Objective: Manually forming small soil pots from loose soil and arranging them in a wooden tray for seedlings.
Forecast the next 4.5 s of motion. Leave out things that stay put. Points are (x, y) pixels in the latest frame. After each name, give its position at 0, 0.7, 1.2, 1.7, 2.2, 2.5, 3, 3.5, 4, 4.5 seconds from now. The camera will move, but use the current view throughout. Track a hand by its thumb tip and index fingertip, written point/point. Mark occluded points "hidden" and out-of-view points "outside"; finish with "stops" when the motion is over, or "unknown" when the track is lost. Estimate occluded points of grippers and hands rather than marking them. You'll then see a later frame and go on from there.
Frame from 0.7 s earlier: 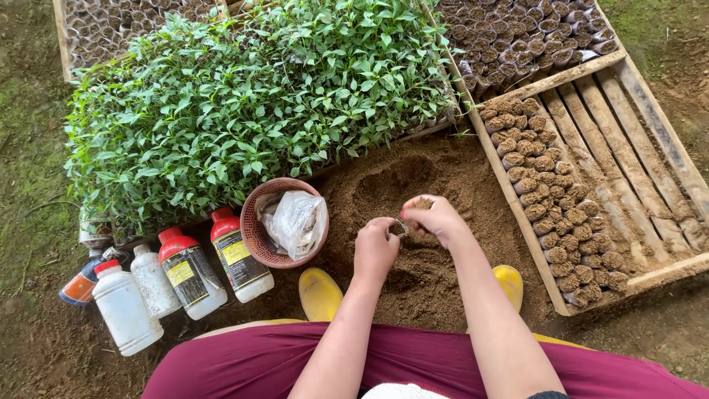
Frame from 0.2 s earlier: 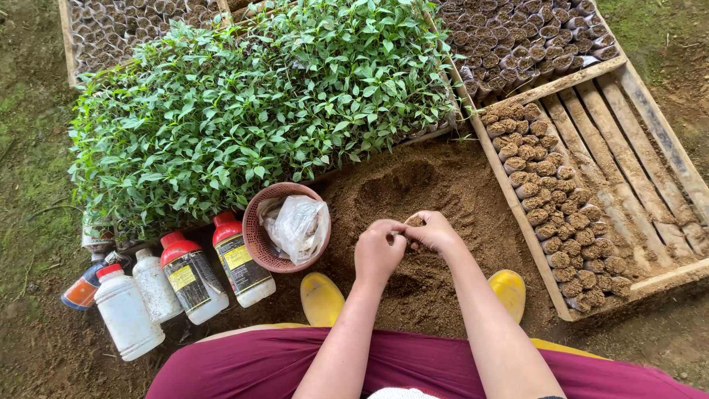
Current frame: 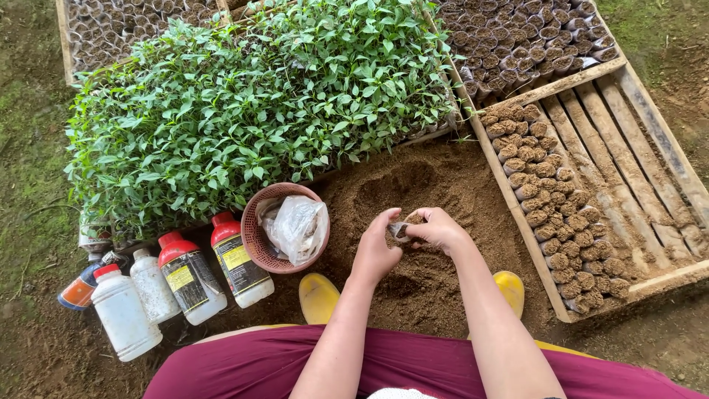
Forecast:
small plastic soil pot: (398, 231) (398, 231) (397, 231) (396, 232) (391, 231) (394, 232) (407, 229) (425, 229) (421, 233) (414, 237)
left hand: (392, 250)/(399, 213) (405, 240)/(400, 230) (402, 241)/(397, 227) (405, 240)/(400, 225) (402, 240)/(396, 225) (404, 240)/(401, 223) (415, 238)/(412, 223) (442, 244)/(432, 222) (427, 244)/(423, 224) (425, 248)/(415, 225)
right hand: (401, 231)/(408, 224) (403, 193)/(409, 199) (403, 203)/(411, 209) (404, 193)/(410, 208) (416, 221)/(416, 216) (404, 259)/(405, 249) (439, 190)/(431, 196) (434, 222)/(439, 210) (429, 227)/(434, 211) (405, 249)/(419, 243)

